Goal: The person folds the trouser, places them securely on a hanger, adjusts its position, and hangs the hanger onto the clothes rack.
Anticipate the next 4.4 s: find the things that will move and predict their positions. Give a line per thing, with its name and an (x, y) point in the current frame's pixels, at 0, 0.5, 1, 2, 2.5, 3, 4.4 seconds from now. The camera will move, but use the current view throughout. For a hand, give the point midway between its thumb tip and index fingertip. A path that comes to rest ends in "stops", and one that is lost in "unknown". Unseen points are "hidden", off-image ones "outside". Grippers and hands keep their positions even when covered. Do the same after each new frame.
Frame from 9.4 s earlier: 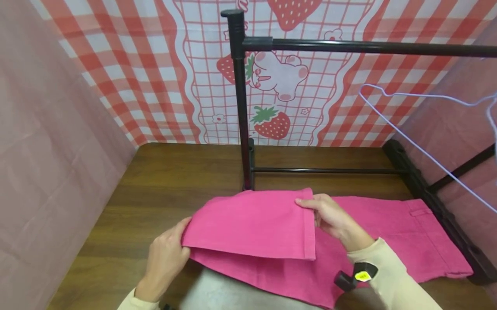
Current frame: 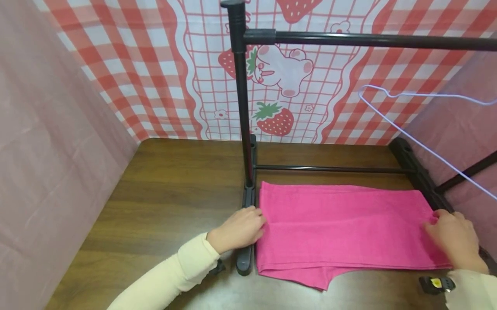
pink trousers: (348, 229) (348, 229) (350, 229) (351, 227) (350, 228) (349, 234) (343, 242)
left hand: (267, 228) (270, 198) (272, 191) (277, 183) (278, 188) (280, 185) (268, 264)
right hand: (436, 219) (389, 201) (370, 194) (375, 193) (354, 198) (336, 211) (292, 188)

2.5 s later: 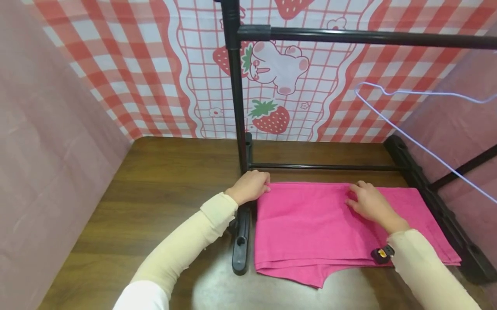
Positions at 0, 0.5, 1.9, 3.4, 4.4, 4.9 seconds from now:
pink trousers: (346, 226) (345, 232) (339, 240) (358, 216) (359, 213) (345, 219)
left hand: (274, 187) (276, 183) (264, 263) (264, 266) (265, 246) (261, 244)
right hand: (350, 196) (332, 209) (288, 186) (272, 184) (277, 185) (282, 273)

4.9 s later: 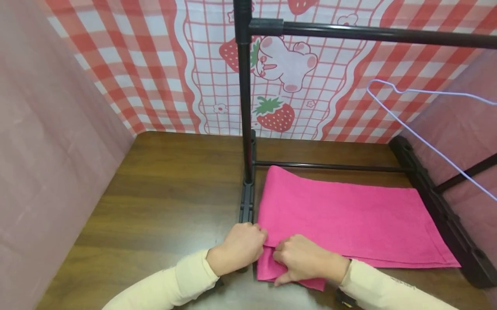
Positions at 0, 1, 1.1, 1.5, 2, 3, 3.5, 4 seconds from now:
left hand: (263, 242) (263, 241) (264, 243) (270, 243) (270, 236) (267, 222) (266, 218) (272, 218)
right hand: (284, 271) (278, 268) (279, 265) (286, 233) (290, 251) (380, 247) (393, 240) unknown

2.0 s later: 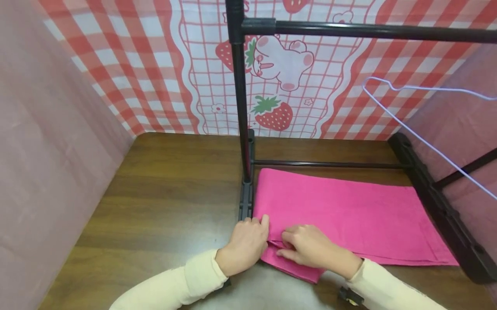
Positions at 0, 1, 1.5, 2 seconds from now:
left hand: (269, 235) (265, 221) (265, 216) (271, 217)
right hand: (289, 249) (379, 244) (392, 237) unknown

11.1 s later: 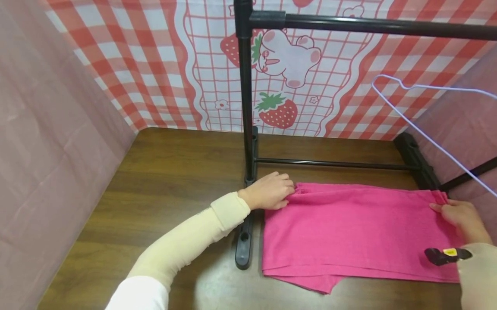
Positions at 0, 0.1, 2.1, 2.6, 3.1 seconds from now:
pink trousers: (359, 232) (359, 232) (355, 222) (357, 221) (358, 219)
left hand: (294, 198) (294, 197) (281, 185) (278, 184) (276, 180)
right hand: (441, 203) (441, 202) (431, 220) (389, 199) (300, 251)

